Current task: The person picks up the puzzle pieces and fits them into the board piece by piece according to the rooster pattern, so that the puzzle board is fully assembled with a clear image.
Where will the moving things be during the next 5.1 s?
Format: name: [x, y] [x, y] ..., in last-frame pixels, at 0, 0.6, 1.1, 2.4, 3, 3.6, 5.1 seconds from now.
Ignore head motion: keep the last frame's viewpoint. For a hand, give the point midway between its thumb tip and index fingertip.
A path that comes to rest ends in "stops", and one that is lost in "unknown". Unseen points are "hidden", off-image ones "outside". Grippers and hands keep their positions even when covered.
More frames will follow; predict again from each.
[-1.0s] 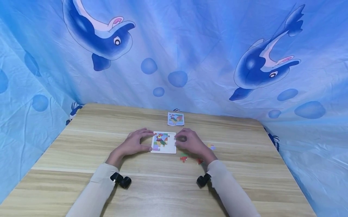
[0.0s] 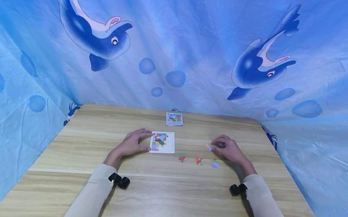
yellow and lavender puzzle piece: [209, 147] [209, 147] [209, 147] [179, 142] [165, 145] [161, 147] [161, 147]
right hand: [209, 147] [209, 149] [208, 149] [179, 144] [165, 148] [161, 149] [162, 148]

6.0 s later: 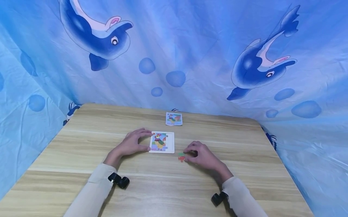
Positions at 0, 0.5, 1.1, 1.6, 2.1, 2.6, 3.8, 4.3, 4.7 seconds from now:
red and green puzzle piece: [182, 158] [181, 158] [181, 156] [177, 146] [170, 136] stops
right hand: [181, 158] [181, 159] [181, 157] [176, 148] [170, 137] [169, 137] [166, 136] [167, 137] [182, 143]

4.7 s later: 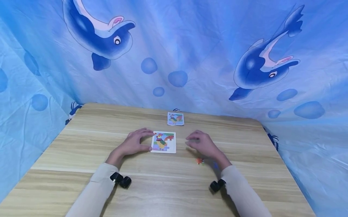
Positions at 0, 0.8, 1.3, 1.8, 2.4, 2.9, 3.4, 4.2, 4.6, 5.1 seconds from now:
orange puzzle piece: [200, 161] [200, 161] [200, 161] [199, 160] [182, 147] [170, 140] stops
right hand: [184, 143] [200, 163] [200, 164] [199, 163] [182, 150] [172, 143] [170, 143] [169, 142] [165, 142] [165, 143]

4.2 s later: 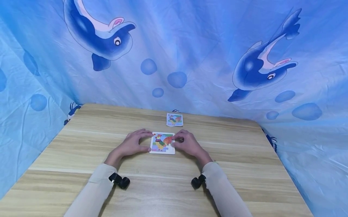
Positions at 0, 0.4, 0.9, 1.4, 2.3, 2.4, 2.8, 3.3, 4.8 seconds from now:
lavender and green corner puzzle piece: hidden [216, 164] [216, 164] [216, 164] [216, 167] [216, 167] [216, 166] [207, 159] [169, 149]
right hand: [169, 143] [164, 143] [164, 143] [183, 148] [215, 167] [215, 168] [215, 168] [207, 161] [169, 151]

